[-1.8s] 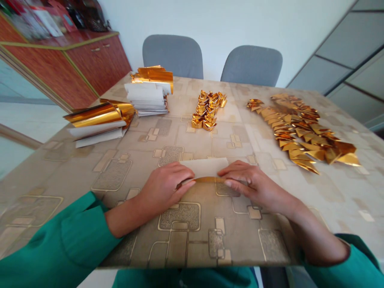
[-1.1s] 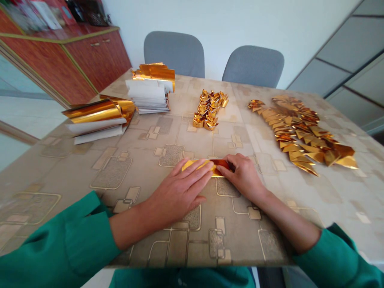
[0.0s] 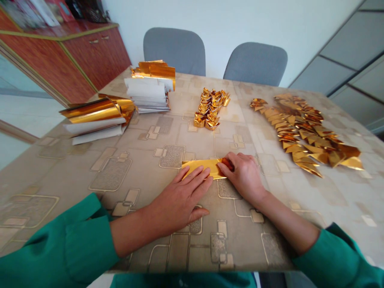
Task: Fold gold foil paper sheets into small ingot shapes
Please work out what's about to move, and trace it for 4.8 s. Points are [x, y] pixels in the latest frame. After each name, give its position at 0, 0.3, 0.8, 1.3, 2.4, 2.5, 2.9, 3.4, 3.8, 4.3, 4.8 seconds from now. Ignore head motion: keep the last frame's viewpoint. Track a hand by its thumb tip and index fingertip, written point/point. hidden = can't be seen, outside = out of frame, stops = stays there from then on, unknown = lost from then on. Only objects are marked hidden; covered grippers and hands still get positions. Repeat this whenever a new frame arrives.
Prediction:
gold foil paper sheet: [208, 168] [207, 168] [209, 169] [208, 170] [208, 172] [208, 173] [203, 168] [203, 170] stops
left hand: [208, 213]/[212, 181] [207, 212]/[212, 183] [207, 211]/[213, 181] [179, 210]/[194, 183] [183, 199]/[194, 184] [188, 196]/[196, 184] [193, 181]/[192, 181] [192, 175]/[191, 175] [193, 170]/[194, 166] [193, 169]/[191, 169] [190, 167]/[187, 168]
right hand: [220, 163]/[226, 167] [225, 162]/[223, 154] [223, 189]/[218, 183] [225, 188]/[219, 183] [240, 188]/[234, 182] [225, 189]/[220, 181] [201, 182]/[206, 183] [203, 180]/[208, 186] [206, 173]/[211, 180] stops

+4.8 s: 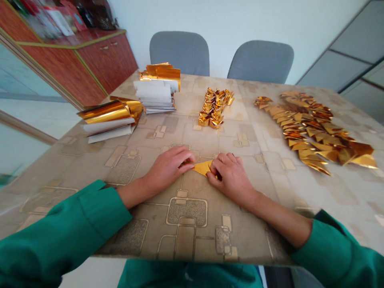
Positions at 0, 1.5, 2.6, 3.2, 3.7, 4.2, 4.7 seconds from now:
gold foil paper sheet: [204, 167] [206, 168] [206, 170] [217, 170] [210, 172] [206, 175] [200, 179]
left hand: [195, 164]/[192, 165] [195, 185]/[212, 179] [197, 186]/[208, 179] [202, 178]/[204, 174] [200, 169]/[203, 167] [200, 169]/[204, 169] [204, 170]/[210, 170]
right hand: [210, 172]/[214, 175] [212, 176]/[204, 164] [212, 171]/[205, 162] [231, 175]/[222, 163] [224, 179]/[212, 175] [217, 188]/[211, 191] [203, 187]/[204, 187]

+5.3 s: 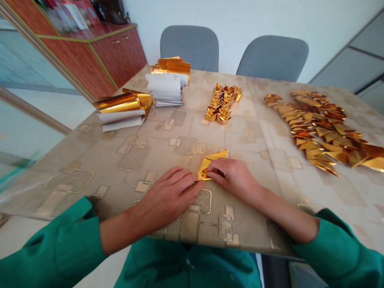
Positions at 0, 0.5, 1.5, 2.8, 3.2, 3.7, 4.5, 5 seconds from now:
left hand: [194, 195]/[202, 186] [195, 194]/[201, 183] [196, 194]/[205, 180] [204, 194]/[207, 184] [194, 196]/[199, 184] [202, 183]/[199, 183] [203, 173]/[204, 162] [201, 167]/[204, 164]
right hand: [208, 173]/[210, 176] [204, 170]/[209, 172] [206, 174]/[211, 178] [214, 189]/[213, 183] [219, 182]/[217, 182] [225, 169]/[226, 175] [215, 156]/[211, 154] [221, 159]/[222, 162]

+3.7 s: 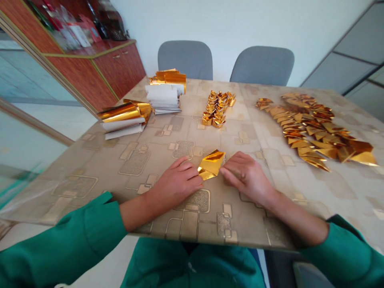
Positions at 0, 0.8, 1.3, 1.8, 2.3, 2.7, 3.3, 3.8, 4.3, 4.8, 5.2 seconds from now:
gold foil paper sheet: [211, 164] [205, 164] [210, 163] [213, 173] [212, 171] stops
left hand: [201, 183]/[197, 184] [201, 174]/[202, 164] [198, 168]/[202, 165] [204, 180]/[208, 180] [202, 183]/[209, 180] [200, 182]/[204, 180] [199, 186]/[209, 176] [200, 187]/[210, 177] [199, 186]/[209, 179] [201, 190]/[212, 177] [195, 197]/[210, 179]
right hand: [221, 169]/[222, 175] [212, 158]/[208, 156] [217, 160]/[218, 162] [225, 176]/[221, 181] [221, 176]/[220, 177] [213, 165]/[215, 169] [215, 165]/[217, 167] [214, 164]/[216, 164] [219, 169]/[216, 167] [215, 171]/[218, 168] [217, 172]/[219, 168]

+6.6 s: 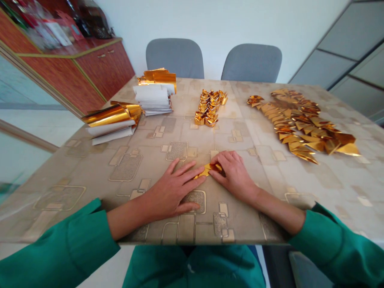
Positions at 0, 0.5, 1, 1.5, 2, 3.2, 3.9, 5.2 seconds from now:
gold foil paper sheet: [206, 170] [208, 170] [207, 170] [206, 170] [206, 165] [204, 150] [211, 171] [210, 164]
left hand: [198, 206]/[207, 178] [201, 204]/[208, 176] [197, 201]/[203, 180] [205, 174]/[200, 169] [204, 168]/[206, 162] [200, 151]/[193, 151] [208, 170]/[206, 162] [201, 161]/[204, 162]
right hand: [211, 171]/[213, 167] [215, 164]/[213, 166] [214, 166]/[212, 165] [213, 166]/[211, 164] [211, 165]/[212, 165] [213, 164]/[216, 168] [216, 167]/[212, 167] [219, 164]/[220, 168]

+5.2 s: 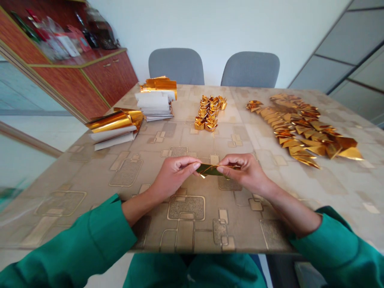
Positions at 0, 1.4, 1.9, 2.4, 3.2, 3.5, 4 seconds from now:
gold foil paper sheet: [209, 170] [199, 165] [200, 169] [199, 164] stops
left hand: [200, 166]/[203, 167] [201, 167]/[198, 161] [205, 176]/[204, 169] [206, 174]/[205, 170] [205, 173]/[207, 173] [204, 169]/[206, 171] [204, 169]/[205, 170]
right hand: [218, 169]/[219, 174] [211, 174]/[204, 171] [208, 180]/[206, 179] [207, 172]/[212, 177] [207, 173]/[209, 177] [205, 172]/[210, 174] [208, 170]/[211, 173]

